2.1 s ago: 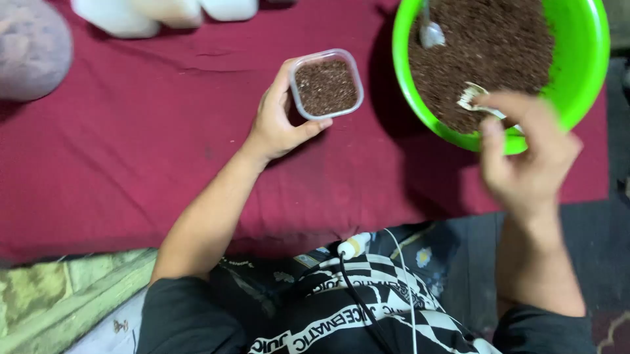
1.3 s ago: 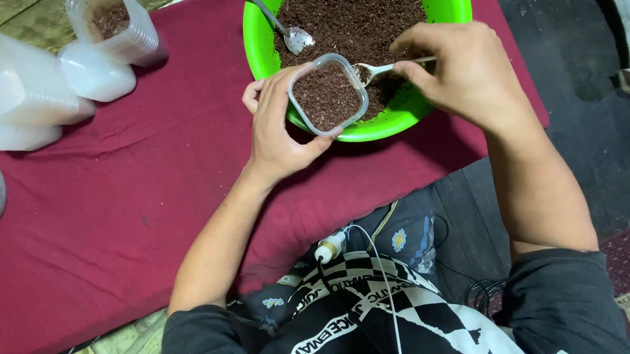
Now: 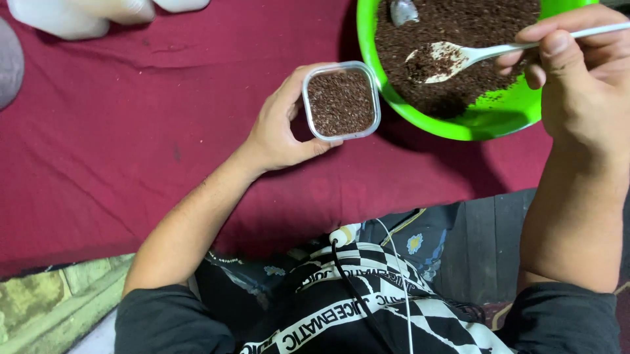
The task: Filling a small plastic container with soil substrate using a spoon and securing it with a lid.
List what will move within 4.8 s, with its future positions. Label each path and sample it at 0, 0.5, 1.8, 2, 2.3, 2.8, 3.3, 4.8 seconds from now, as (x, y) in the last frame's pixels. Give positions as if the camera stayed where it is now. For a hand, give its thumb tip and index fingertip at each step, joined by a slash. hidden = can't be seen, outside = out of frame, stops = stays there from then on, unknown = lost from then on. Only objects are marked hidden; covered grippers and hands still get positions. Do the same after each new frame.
small clear plastic container of soil: (341, 102) (305, 101) (305, 108) (303, 105) (300, 99) (298, 103) (300, 123) (300, 108)
white plastic spoon: (487, 52) (354, 102) (333, 102) (334, 103) (337, 122) (337, 101) (328, 121) (347, 100)
left hand: (342, 139)/(334, 69) (312, 135)/(296, 70) (310, 142)/(290, 76) (309, 139)/(285, 72) (311, 136)/(279, 68) (305, 138)/(278, 69) (298, 151)/(294, 87) (309, 145)/(279, 73)
right hand: (550, 31)/(529, 36) (407, 162)/(389, 121) (369, 98)/(362, 95) (370, 100)/(362, 99) (373, 130)/(368, 123) (381, 110)/(371, 105) (364, 101)/(355, 108) (388, 92)/(382, 93)

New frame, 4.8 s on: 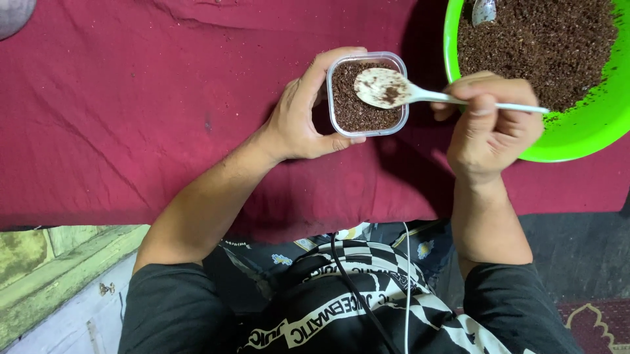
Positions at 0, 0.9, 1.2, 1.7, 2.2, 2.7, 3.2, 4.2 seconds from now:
small clear plastic container of soil: (367, 95) (365, 96) (371, 104) (371, 99) (335, 64) (350, 52) (350, 57) (346, 46)
white plastic spoon: (427, 95) (533, 96) (569, 94) (546, 115) stops
left hand: (368, 137)/(354, 52) (365, 139)/(355, 55) (368, 145)/(364, 63) (368, 138)/(364, 61) (333, 113)/(323, 24) (325, 69)/(341, 17) (325, 75)/(342, 17) (340, 69)/(328, 24)
right hand: (480, 94)/(464, 93) (603, 114)/(572, 105) (613, 93)/(595, 95) (522, 193)/(517, 174) (341, 109)/(356, 10) (359, 76)/(356, 22) (384, 58)/(349, 62) (373, 66)/(380, 17)

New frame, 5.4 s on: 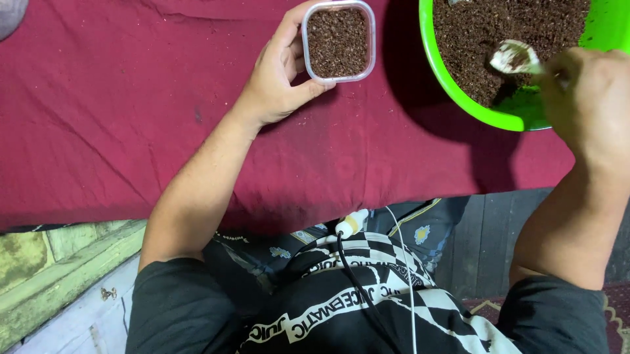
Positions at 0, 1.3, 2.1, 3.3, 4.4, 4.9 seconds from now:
small clear plastic container of soil: (338, 41) (391, 69) (452, 73) (341, 101) (344, 99) (360, 98)
white plastic spoon: (537, 67) (528, 61) (578, 42) (356, 100) (370, 88) (403, 84)
left hand: (336, 83)/(323, 9) (383, 109)/(385, 30) (450, 119)/(455, 27) (344, 143)/(343, 64) (350, 140)/(346, 58) (363, 139)/(358, 55)
right hand: (537, 72)/(544, 74) (523, 61)/(541, 51) (601, 52)/(585, 53) (377, 89)/(366, 90) (387, 69)/(382, 77) (411, 76)/(409, 62)

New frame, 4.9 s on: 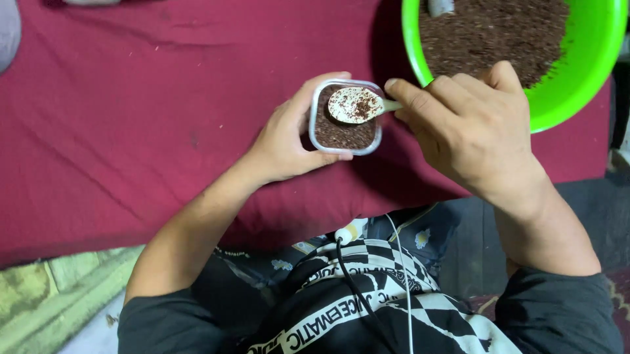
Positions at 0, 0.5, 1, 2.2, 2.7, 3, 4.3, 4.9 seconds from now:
small clear plastic container of soil: (346, 118) (426, 73) (410, 82) (302, 97) (301, 98) (301, 99) (305, 105) (305, 105)
white plastic spoon: (387, 104) (549, 66) (507, 84) (537, 84) stops
left hand: (352, 157)/(342, 77) (420, 117)/(415, 32) (406, 123)/(398, 42) (304, 137)/(297, 63) (299, 139)/(294, 60) (294, 138)/(293, 60) outside/(180, 24) outside/(182, 27)
right hand: (394, 96)/(391, 82) (608, 72)/(593, 87) (540, 62)/(544, 68) (314, 124)/(313, 60) stops

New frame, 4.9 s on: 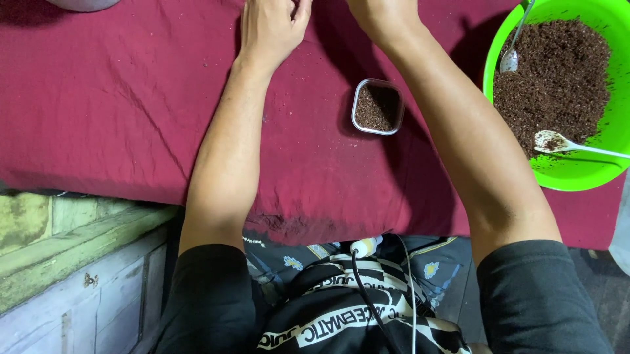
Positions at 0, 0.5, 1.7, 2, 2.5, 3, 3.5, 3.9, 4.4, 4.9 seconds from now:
clear plastic lid: hidden hidden (419, 81) (416, 69) (413, 99) (414, 78) (414, 79) (416, 76) (410, 92) (403, 84)
left hand: outside/(285, 16) (332, 0)/(319, 4) (409, 63)/(422, 47) (403, 50)/(413, 39) (424, 77)/(428, 51) (417, 72)/(412, 77) (409, 73)/(412, 56) (414, 71)/(409, 71) (415, 83)/(415, 77) (407, 70)/(404, 71)

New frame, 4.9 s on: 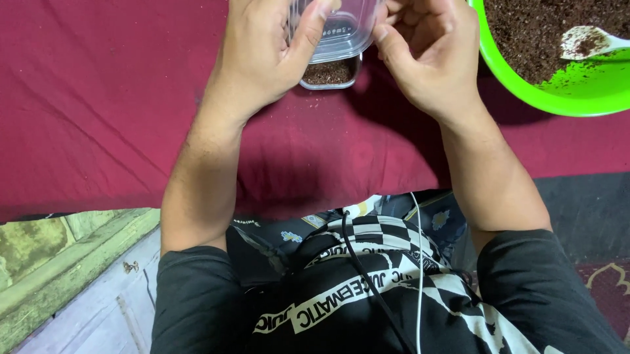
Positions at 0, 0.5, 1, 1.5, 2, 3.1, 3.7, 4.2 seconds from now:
clear plastic lid: (334, 22) (339, 37) (347, 57) (338, 49) (342, 24) (340, 48) (327, 41) (373, 33)
left hand: (322, 3)/(330, 2) (331, 19)/(339, 30) (346, 44)/(353, 29) (327, 33)/(327, 42) (341, 30)/(321, 32) (338, 56)/(329, 63) (316, 17)/(294, 35) (321, 21)/(313, 33)
right hand: (374, 20)/(383, 16) (377, 28)/(381, 31) (391, 13)/(394, 43) (420, 12)/(396, 23) (392, 9)/(392, 18) (388, 21)/(390, 34) (381, 28)/(384, 25) (392, 9)/(401, 22)

